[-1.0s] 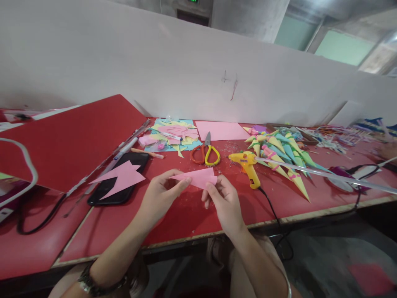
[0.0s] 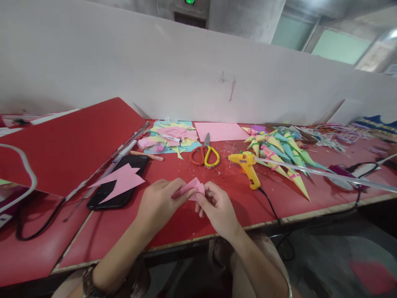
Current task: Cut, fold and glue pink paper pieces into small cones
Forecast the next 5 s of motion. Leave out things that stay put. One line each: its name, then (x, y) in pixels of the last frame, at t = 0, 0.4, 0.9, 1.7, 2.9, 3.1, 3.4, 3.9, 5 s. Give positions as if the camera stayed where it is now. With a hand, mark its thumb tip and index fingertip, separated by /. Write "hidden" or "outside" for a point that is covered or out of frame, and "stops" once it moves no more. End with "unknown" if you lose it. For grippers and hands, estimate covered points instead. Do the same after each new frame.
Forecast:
pink paper cone piece: (194, 189) (198, 192) (202, 188) (199, 189) (199, 197) (197, 193) (199, 191) (190, 194) (184, 173)
left hand: (192, 187)/(182, 195) (196, 191)/(185, 204) (192, 190)/(175, 208) (187, 204)/(175, 215) (198, 191)/(185, 204) (194, 187)/(183, 202) (194, 189)/(191, 202) (188, 181)/(181, 196) (186, 181)/(181, 176)
right hand: (197, 192)/(200, 201) (203, 187)/(204, 204) (210, 182)/(209, 198) (209, 180)/(209, 197) (206, 185)/(204, 199) (225, 181)/(224, 195) (256, 178)/(259, 173) (252, 174)/(252, 172) (196, 162)/(200, 164)

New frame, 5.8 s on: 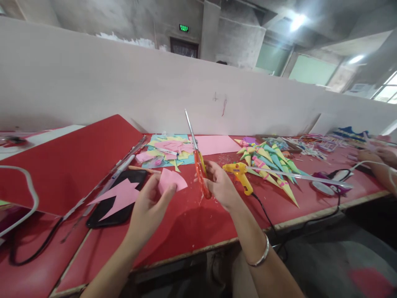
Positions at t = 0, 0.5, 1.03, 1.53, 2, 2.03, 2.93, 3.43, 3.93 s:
pink paper cone piece: (172, 180) (163, 142) (145, 145) (148, 148) (157, 155) (157, 155) (159, 156) (158, 157) (161, 163)
red and yellow scissors: (198, 160) (206, 171) (197, 183) (197, 186) stops
left hand: (176, 183)/(171, 192) (164, 152)/(162, 160) (147, 149)/(144, 159) (150, 151)/(149, 160) (157, 157)/(156, 164) (157, 157)/(156, 164) (158, 156)/(157, 166) (156, 157)/(156, 165) (161, 161)/(155, 172)
right hand: (196, 181)/(200, 166) (198, 180)/(198, 182) (191, 205)/(201, 194) (190, 208)/(201, 193) (191, 206)/(205, 195) (191, 206)/(206, 196) (192, 203)/(206, 197) (192, 203)/(210, 198) (191, 204)/(204, 198)

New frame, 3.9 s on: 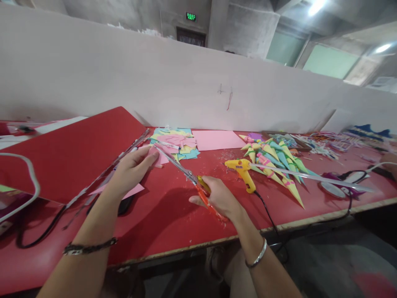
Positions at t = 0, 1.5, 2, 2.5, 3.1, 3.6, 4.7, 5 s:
pink paper cone piece: (159, 156) (160, 161) hidden hidden (178, 210) (170, 176) (174, 183) (171, 195)
red and yellow scissors: (196, 182) (190, 185) (190, 186) (192, 185) (192, 163) (196, 166) (203, 160) (203, 160)
left hand: (158, 154)/(153, 165) (161, 153)/(156, 166) (153, 140)/(155, 146) (159, 131)/(157, 129) (195, 192)/(189, 192) (185, 161)/(183, 174) (166, 155)/(187, 150) (161, 159)/(189, 156)
right hand: (189, 200)/(202, 193) (184, 198)/(198, 197) (190, 195)/(198, 190) (191, 193)/(198, 189) (191, 177)/(193, 170) (196, 179)/(191, 174) (174, 201)/(179, 176) (180, 193)/(173, 190)

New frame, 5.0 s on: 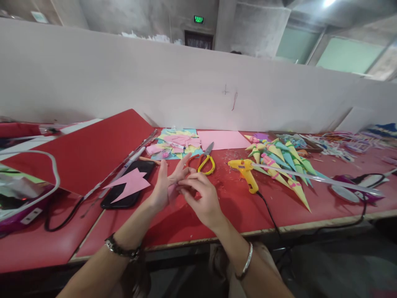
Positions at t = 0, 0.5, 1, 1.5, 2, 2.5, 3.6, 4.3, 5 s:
pink paper cone piece: (173, 191) (188, 187) (190, 182) (186, 193) (189, 190) (190, 182) (180, 181) (186, 178) (187, 174)
left hand: (164, 157)/(192, 155) (185, 169)/(195, 162) (187, 177)/(183, 195) (196, 199)/(188, 192) (188, 185)/(178, 197) (182, 176)/(183, 175) (173, 170)/(177, 174) (183, 180)/(188, 179) (182, 176)/(185, 175)
right hand: (182, 190)/(175, 187) (192, 185)/(189, 187) (189, 188)/(187, 188) (178, 205)/(177, 184) (179, 207)/(174, 193) (189, 194)/(182, 178) (185, 196)/(179, 190) (193, 186)/(183, 182) (195, 181)/(197, 174)

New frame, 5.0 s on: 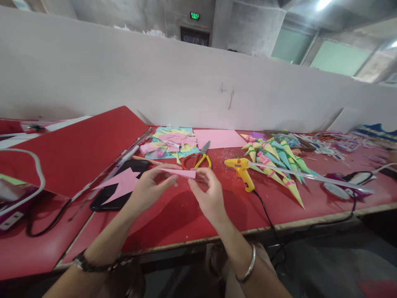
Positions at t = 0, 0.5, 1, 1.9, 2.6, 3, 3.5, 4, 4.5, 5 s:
pink paper cone piece: (183, 174) (180, 172) (187, 170) (190, 169) (189, 170) (183, 170) (180, 167) (180, 168) (180, 170) (179, 171)
yellow hot glue gun: (241, 169) (241, 169) (241, 169) (241, 169) (241, 169) (240, 167) (254, 155) (217, 166) (214, 169) (214, 169)
left hand: (178, 176)/(180, 174) (184, 176)/(185, 172) (186, 179)/(184, 168) (187, 181)/(186, 179) (182, 176)/(181, 177) (181, 178)/(180, 171) (178, 175)/(178, 163) (181, 177)/(180, 162) stops
right hand: (191, 180)/(192, 173) (189, 182)/(185, 180) (191, 180)/(187, 180) (190, 180)/(188, 184) (194, 194)/(193, 197) (243, 183)/(247, 177) (244, 165)/(250, 163) (212, 178)/(221, 171) (211, 179)/(219, 169) (215, 178)/(219, 174)

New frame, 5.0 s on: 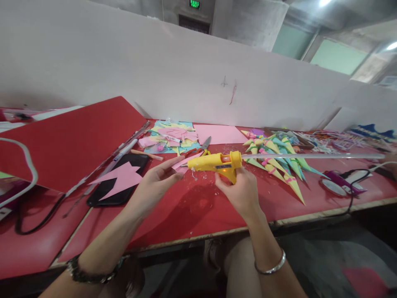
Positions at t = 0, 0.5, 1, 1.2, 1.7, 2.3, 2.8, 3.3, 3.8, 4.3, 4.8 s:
pink paper cone piece: (182, 166) (181, 165) (182, 166) (181, 166) (181, 166) (184, 166) (187, 166) (188, 166) (191, 172) (199, 192) (204, 178)
yellow hot glue gun: (220, 164) (217, 164) (222, 163) (218, 164) (218, 165) (226, 161) (238, 157) (244, 161) (247, 164) stops
left hand: (186, 172)/(184, 157) (186, 172)/(185, 156) (185, 173)/(183, 156) (186, 172)/(184, 156) (186, 172)/(185, 156) (184, 172)/(183, 156) (185, 174)/(184, 156) (185, 174)/(184, 157) (186, 182)/(190, 161) (186, 202)/(205, 180) (192, 181)/(196, 178)
right hand: (219, 173)/(223, 169) (219, 175)/(221, 169) (224, 173)/(226, 165) (220, 175)/(222, 167) (221, 175)/(222, 169) (228, 172)/(229, 164) (235, 166)/(240, 159) (246, 172)/(248, 169) (251, 174)/(256, 176) (208, 191)/(206, 191) (205, 184)/(204, 184)

